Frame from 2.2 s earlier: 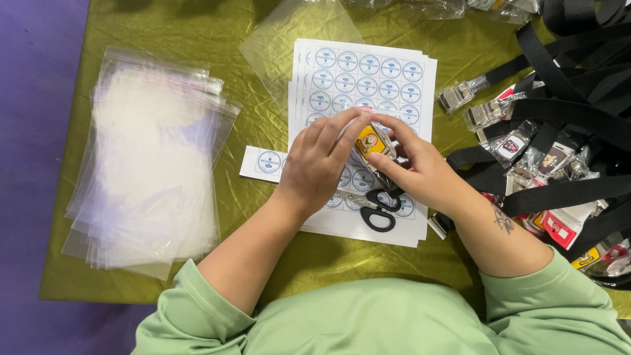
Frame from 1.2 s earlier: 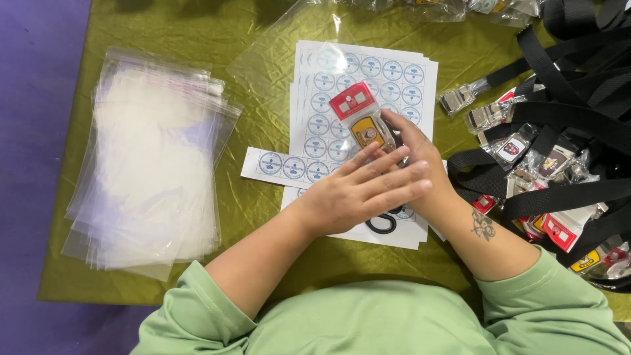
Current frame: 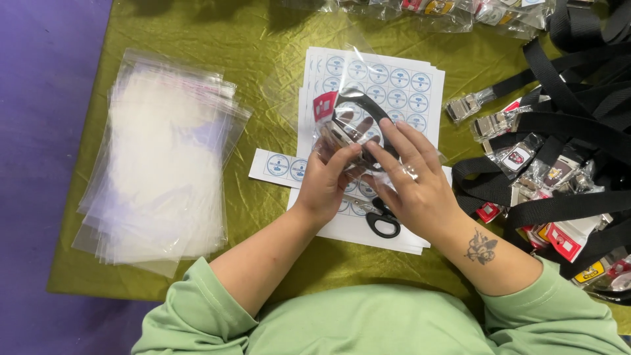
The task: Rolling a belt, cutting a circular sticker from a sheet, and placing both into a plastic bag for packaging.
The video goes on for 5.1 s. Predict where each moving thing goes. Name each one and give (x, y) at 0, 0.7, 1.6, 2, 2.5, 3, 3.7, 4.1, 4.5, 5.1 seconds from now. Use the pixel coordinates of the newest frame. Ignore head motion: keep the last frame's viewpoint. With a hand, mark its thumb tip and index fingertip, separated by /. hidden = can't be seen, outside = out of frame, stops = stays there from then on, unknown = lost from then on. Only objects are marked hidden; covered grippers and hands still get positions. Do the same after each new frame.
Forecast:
rolled black belt with yellow buckle and red tag: (357, 123) (362, 119) (354, 122) (354, 122) (354, 122) (367, 126) (372, 124) (370, 123) (356, 112) (353, 96)
clear plastic bag: (335, 99) (342, 100) (339, 105) (354, 120) (367, 132) (384, 146) (389, 152) (396, 150) (387, 129) (372, 115)
left hand: (363, 146)/(359, 129) (371, 152)/(356, 125) (321, 119)/(333, 101) (350, 139)/(347, 118) (340, 128)/(338, 104) (337, 131)/(349, 117) (363, 144)/(360, 124) (331, 125)/(276, 92) (328, 142)/(335, 113) (300, 128)/(303, 103)
right hand: (365, 171)/(365, 142) (388, 160)/(375, 148) (365, 173)/(365, 145) (379, 161)/(367, 146) (370, 165)/(371, 148) (368, 166)/(381, 150) (375, 165)/(377, 150) (378, 156)/(380, 142) (396, 144)/(390, 137) (457, 153)/(416, 132)

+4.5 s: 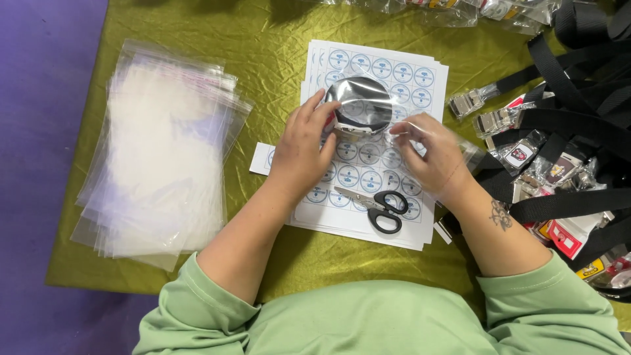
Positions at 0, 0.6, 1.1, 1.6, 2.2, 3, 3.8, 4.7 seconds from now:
rolled black belt with yellow buckle and red tag: (358, 106) (357, 90) stops
clear plastic bag: (389, 123) (375, 109) (379, 103) stops
black-handled scissors: (375, 204) (375, 204) (375, 204) (375, 204) (378, 201) (429, 168) (430, 172) (493, 152)
strip of round blue stickers: (335, 173) (335, 173) (335, 173) (335, 173) (335, 173) (361, 163) (348, 135) (403, 169)
left hand: (330, 136)/(337, 106) (302, 121)/(305, 96) (301, 114)/(304, 101) (338, 136)/(334, 138) (329, 159)/(328, 152) (368, 170)/(368, 168) (337, 113)/(307, 81) (388, 171)/(388, 154)
right hand: (399, 139)/(392, 132) (460, 148)/(419, 126) (438, 158)/(441, 157) (472, 161)/(486, 167) (395, 213)/(396, 199) (407, 185)/(417, 173) (409, 191)/(428, 180) (450, 157)/(465, 153)

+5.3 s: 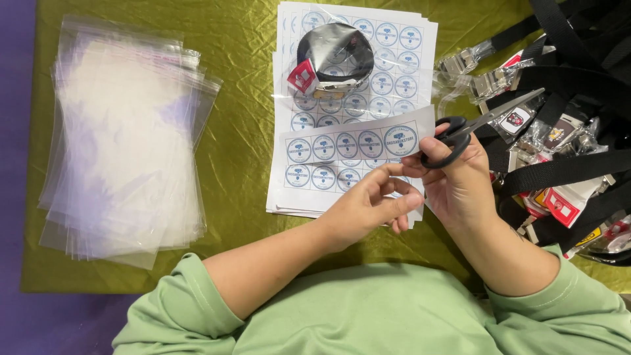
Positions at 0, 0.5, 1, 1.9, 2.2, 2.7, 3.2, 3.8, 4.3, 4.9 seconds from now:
black-handled scissors: (467, 130) (462, 131) (387, 172) (377, 171) (379, 173) (379, 172) (377, 169) stops
strip of round blue stickers: (355, 142) (336, 148) (300, 110) (328, 131) stops
left hand: (416, 199)/(418, 173) (390, 154)/(383, 168) (338, 122)/(336, 120) (368, 147)/(368, 153) (368, 150)/(367, 161) (368, 151)/(368, 163) (368, 152)/(368, 168) (366, 153)/(365, 155) (365, 148)/(360, 140) (365, 146)/(358, 133)
right hand: (427, 143)/(437, 137) (422, 146)/(431, 140) (369, 203)/(369, 187) (375, 211)/(360, 182) (376, 211)/(368, 188) (375, 210)/(366, 186) (367, 203)/(359, 184) (368, 201)/(361, 190) (363, 190)/(365, 187) (361, 187)/(365, 188)

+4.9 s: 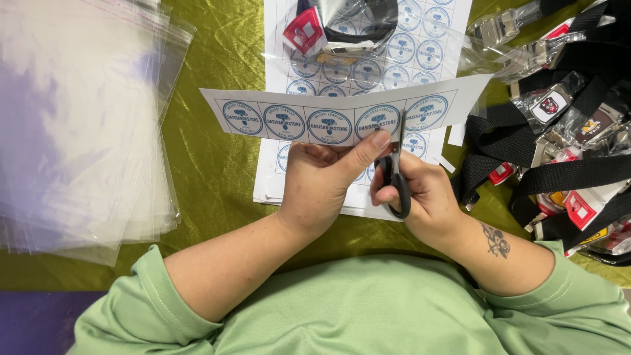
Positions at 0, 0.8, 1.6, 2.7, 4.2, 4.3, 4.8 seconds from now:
black-handled scissors: (396, 163) (399, 159) (404, 157) (402, 157) (475, 139) (451, 144) (395, 180)
strip of round blue stickers: (338, 119) (344, 121) (346, 125) (334, 122) (309, 123) stops
single round blue sticker: hidden hidden hidden (430, 117) (392, 130) (377, 119) (358, 110)
left hand: (384, 138)/(374, 117) (384, 145)/(375, 129) (382, 153)/(374, 147) (389, 148)/(379, 145) (400, 143)/(394, 144) (385, 131)/(379, 134) (367, 123)/(360, 131)
right hand: (374, 189)/(375, 184) (379, 186)/(376, 180) (383, 180)/(382, 179) (380, 177)/(381, 181) (427, 144)/(432, 149) (409, 156)/(410, 156) (388, 227)/(361, 188)

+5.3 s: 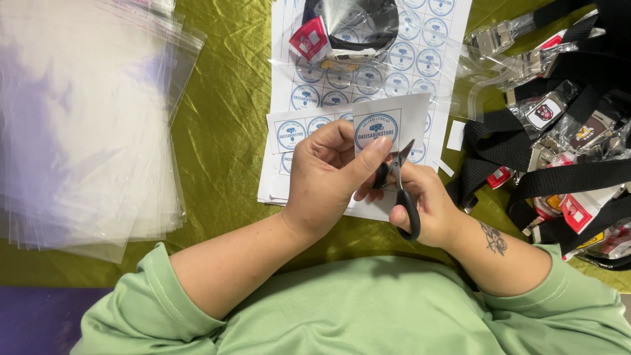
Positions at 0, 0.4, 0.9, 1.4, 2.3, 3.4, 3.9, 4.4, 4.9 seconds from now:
black-handled scissors: (398, 178) (398, 179) (397, 175) (393, 171) (384, 173) (388, 171) (389, 167) (393, 164) (395, 161)
single round blue sticker: (378, 131) (379, 133) (377, 132) (375, 131) (361, 136) (367, 142) (369, 143) (373, 143) (368, 125)
left hand: (381, 144)/(375, 154) (382, 147)/(377, 154) (382, 146)/(377, 154) (375, 144)/(370, 148) (373, 128)/(363, 135) (376, 139)/(365, 147) (378, 140)/(367, 149) (380, 140)/(369, 149) (374, 128)/(366, 125)
right hand: (391, 221)/(366, 191) (391, 221)/(366, 193) (388, 218)/(370, 196) (379, 206)/(372, 195) (367, 200)/(367, 198) (369, 200)/(371, 196) (371, 193)/(371, 191) (375, 188)/(376, 192) (378, 185)/(377, 189)

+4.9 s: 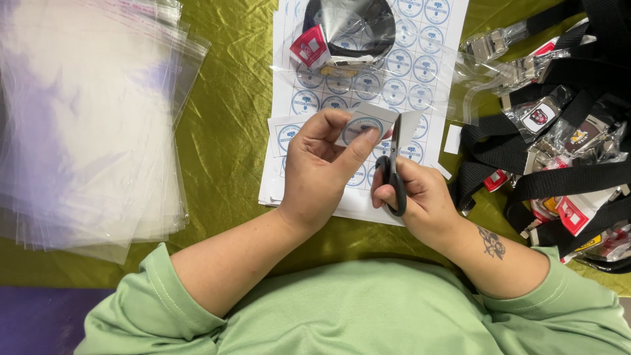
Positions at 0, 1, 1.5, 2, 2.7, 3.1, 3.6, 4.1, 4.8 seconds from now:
black-handled scissors: (392, 164) (388, 177) (387, 179) (391, 181) (393, 181) (390, 175) (388, 172) stops
left hand: (372, 131)/(364, 128) (371, 136)/(354, 114) (371, 137)/(352, 114) (378, 141)/(363, 125) (379, 144)/(364, 126) (378, 142)/(363, 120) (376, 141)/(363, 118) (368, 130)/(364, 126) (372, 136)/(357, 139)
right hand: (376, 187)/(376, 191) (384, 208)/(371, 196) (382, 210)/(370, 195) (387, 210)/(372, 198) (388, 207)/(374, 194) (384, 205)/(374, 198) (381, 201)/(375, 199) stops

